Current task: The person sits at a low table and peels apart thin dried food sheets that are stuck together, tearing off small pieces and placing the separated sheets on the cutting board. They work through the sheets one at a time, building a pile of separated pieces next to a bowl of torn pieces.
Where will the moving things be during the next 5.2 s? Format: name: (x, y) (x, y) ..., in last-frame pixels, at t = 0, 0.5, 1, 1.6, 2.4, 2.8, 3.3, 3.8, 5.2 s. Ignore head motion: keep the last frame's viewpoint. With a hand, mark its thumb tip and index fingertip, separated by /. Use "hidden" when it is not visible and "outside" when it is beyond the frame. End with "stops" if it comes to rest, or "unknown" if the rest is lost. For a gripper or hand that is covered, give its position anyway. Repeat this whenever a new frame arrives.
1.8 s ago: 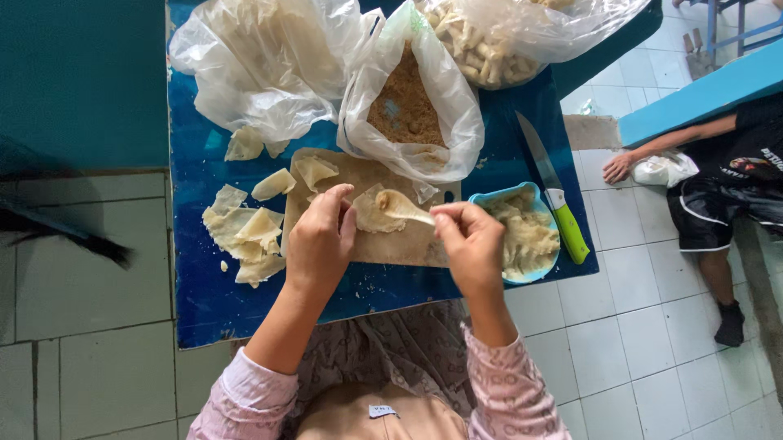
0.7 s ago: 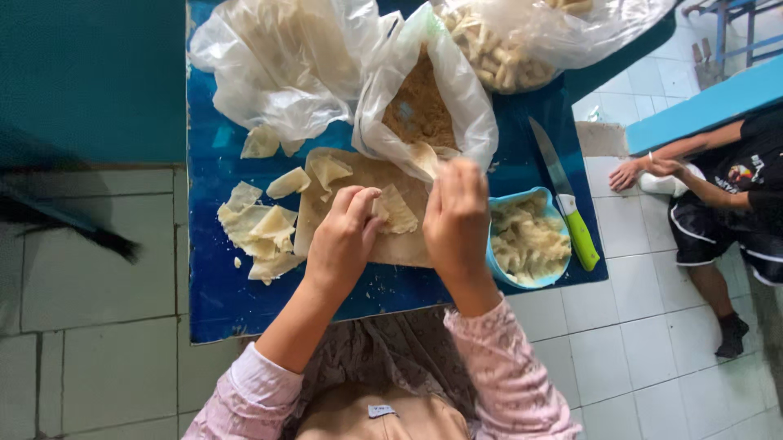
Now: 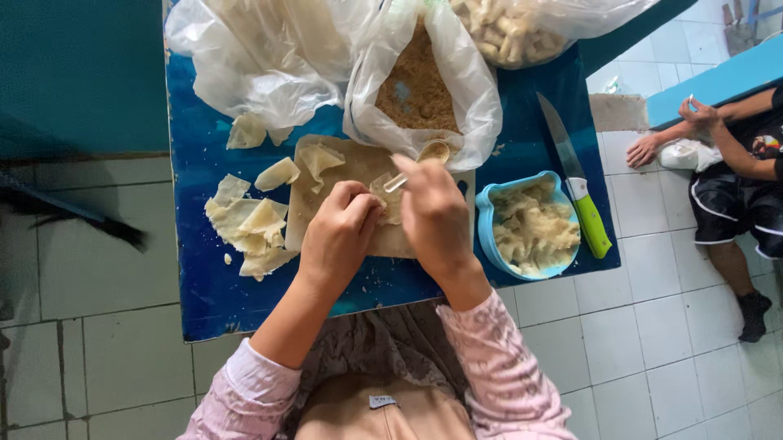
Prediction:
small cream plastic spoon: (423, 161) (419, 80) stops
small wrapper piece for a filled roll: (387, 202) (390, 201) (386, 194) (386, 195) (383, 193) (382, 192) (382, 192) (389, 185) (386, 178)
left hand: (379, 208)/(374, 206) (381, 209)/(377, 205) (381, 210)/(376, 206) (374, 219)/(379, 207) (378, 208)/(372, 201) (375, 204)/(368, 198) (375, 206)/(368, 199) (379, 200)/(389, 173) (329, 159)/(339, 119)
right hand: (408, 193)/(402, 167) (428, 170)/(429, 156) (400, 196)/(402, 185) (401, 224)/(394, 209) (388, 209)/(392, 204) (387, 206)/(390, 201) (387, 211)/(392, 200) (390, 202)/(391, 191) (401, 192)/(400, 150)

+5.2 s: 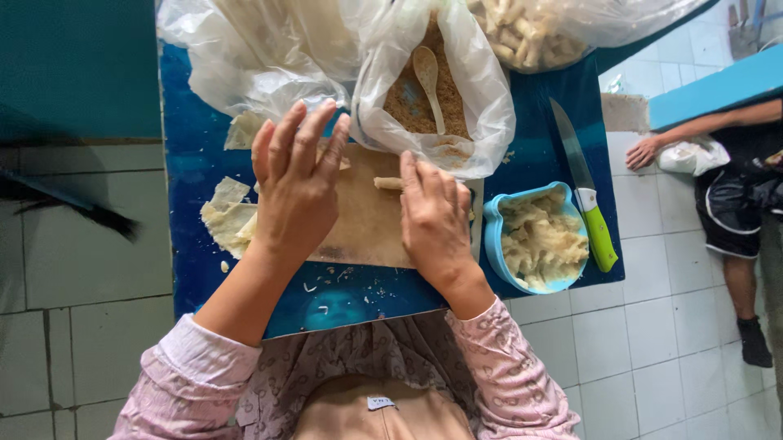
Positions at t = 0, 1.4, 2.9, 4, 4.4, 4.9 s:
small wrapper piece for a filled roll: (390, 183) outside hidden hidden hidden hidden
white plastic wrapper bag: (259, 51) (259, 51) outside outside outside outside
thick stack of round wrapper sheets: hidden hidden (277, 36) (277, 36) (290, 33) (303, 29)
left hand: (333, 163)/(344, 122) (242, 101)/(237, 61) outside (183, 3)/outside outside outside
right hand: (405, 199)/(406, 155) outside outside outside outside outside

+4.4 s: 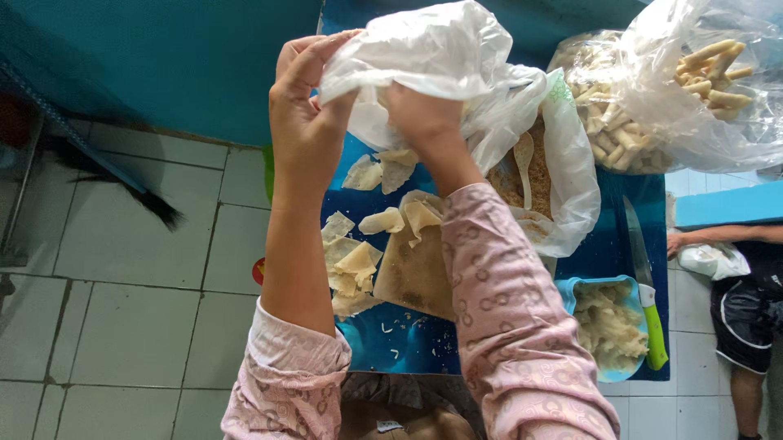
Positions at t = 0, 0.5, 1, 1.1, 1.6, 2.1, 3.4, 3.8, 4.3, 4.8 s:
white plastic wrapper bag: (414, 61) (429, 64) (421, 57) (416, 62) (427, 74) (443, 77) (398, 127) stops
thick stack of round wrapper sheets: (425, 114) (430, 110) (412, 90) (414, 95) (485, 102) (446, 152) (544, 315) (523, 258) (478, 284) (471, 276)
left hand: (358, 80)/(357, 42) (355, 76)/(372, 36) (339, 49)/(355, 33) (338, 48)/(360, 32) (350, 52)/(364, 35) (387, 71)/(377, 10) (464, 224)/(470, 169) (391, 308)/(365, 267) (376, 305)/(366, 272) (447, 310)/(453, 289)
right hand: (373, 68)/(385, 39) (477, 31)/(492, 5) (391, 83)/(401, 55) (392, 72)/(407, 41) (516, 30)/(495, 14) (505, 116)/(486, 105) (599, 311)/(586, 284) (504, 301)/(509, 282) (493, 321)/(498, 303) (484, 303)/(488, 286)

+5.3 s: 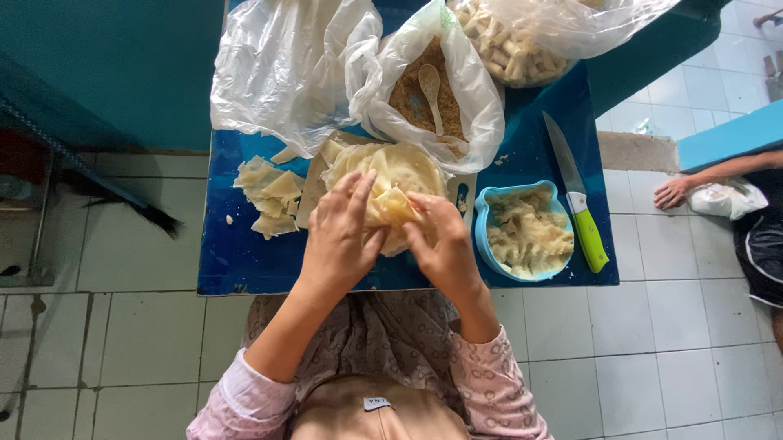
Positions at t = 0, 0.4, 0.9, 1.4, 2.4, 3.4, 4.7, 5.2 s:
thick stack of round wrapper sheets: (385, 189) (382, 185) (373, 179) (284, 210) (278, 223) (275, 212) stops
single round wrapper sheet: hidden hidden hidden hidden (268, 187) (258, 238) (442, 173) (413, 202)
single round wrapper sheet: hidden hidden hidden hidden hidden hidden (236, 201) (282, 217)
left hand: (381, 229)/(366, 174) (344, 250)/(328, 213) (346, 223)/(331, 186) (248, 208)/(221, 175) (241, 191)/(232, 173) (283, 263)/(292, 259) (228, 211)/(227, 209) (344, 230)/(343, 221)
right hand: (407, 227)/(412, 197) (362, 243)/(363, 188) (413, 182)/(406, 155) (328, 175)/(335, 152) (315, 185)/(312, 179) (283, 246)/(278, 232) (468, 160)/(467, 140) (401, 233)/(398, 215)

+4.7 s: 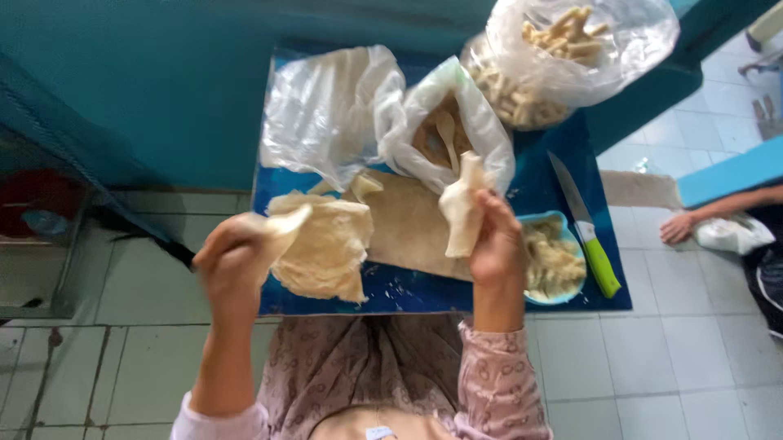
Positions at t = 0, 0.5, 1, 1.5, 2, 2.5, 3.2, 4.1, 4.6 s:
single round wrapper sheet: (462, 205) (436, 231) (442, 238) (423, 230) (432, 231) (432, 231) (432, 231) hidden hidden
single round wrapper sheet: (281, 230) (322, 244) (322, 244) (322, 244) (316, 236) (361, 219) (418, 295) (428, 241) (427, 237)
left hand: (274, 239)/(272, 237) (374, 257)/(372, 249) (418, 246)/(418, 218) (430, 264)/(409, 220) (294, 276)/(289, 268) (298, 261)/(333, 240) (392, 291)/(400, 282) (401, 224)/(395, 204) (428, 271)/(411, 226)
right hand: (485, 195)/(482, 177) (423, 261)/(421, 245) (440, 276)/(431, 252) (434, 230)/(441, 203) (324, 256)/(325, 233) (366, 236)/(353, 220) (441, 282)/(435, 277) (456, 221)/(460, 207) (421, 233)/(413, 204)

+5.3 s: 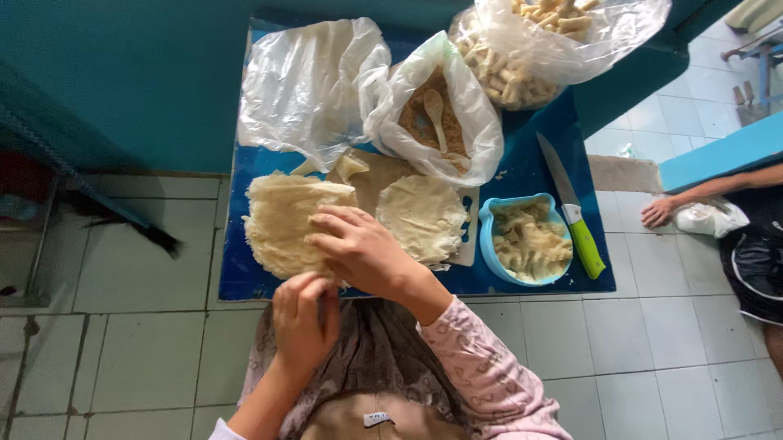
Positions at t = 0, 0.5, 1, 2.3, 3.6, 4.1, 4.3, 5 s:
thin stack of round wrapper sheets: hidden (300, 232) (288, 222) (341, 225) (220, 253) (286, 246) (323, 246) (350, 258)
folded wrapper sheet: hidden hidden hidden (362, 268) (437, 189) (334, 186) stops
left hand: (333, 289)/(329, 278) (308, 276)/(289, 264) (276, 236)/(240, 221) (303, 231)/(268, 183) (185, 244)/(210, 224) (254, 252)/(280, 235) (290, 264)/(311, 230) (289, 260)/(306, 247)
right hand: (330, 249)/(322, 238) (308, 215)/(311, 210) (315, 175)/(315, 175) (362, 239)/(349, 213) (445, 203)/(434, 189) (316, 304)/(309, 262) (342, 295)/(336, 258) (412, 249)/(393, 239)

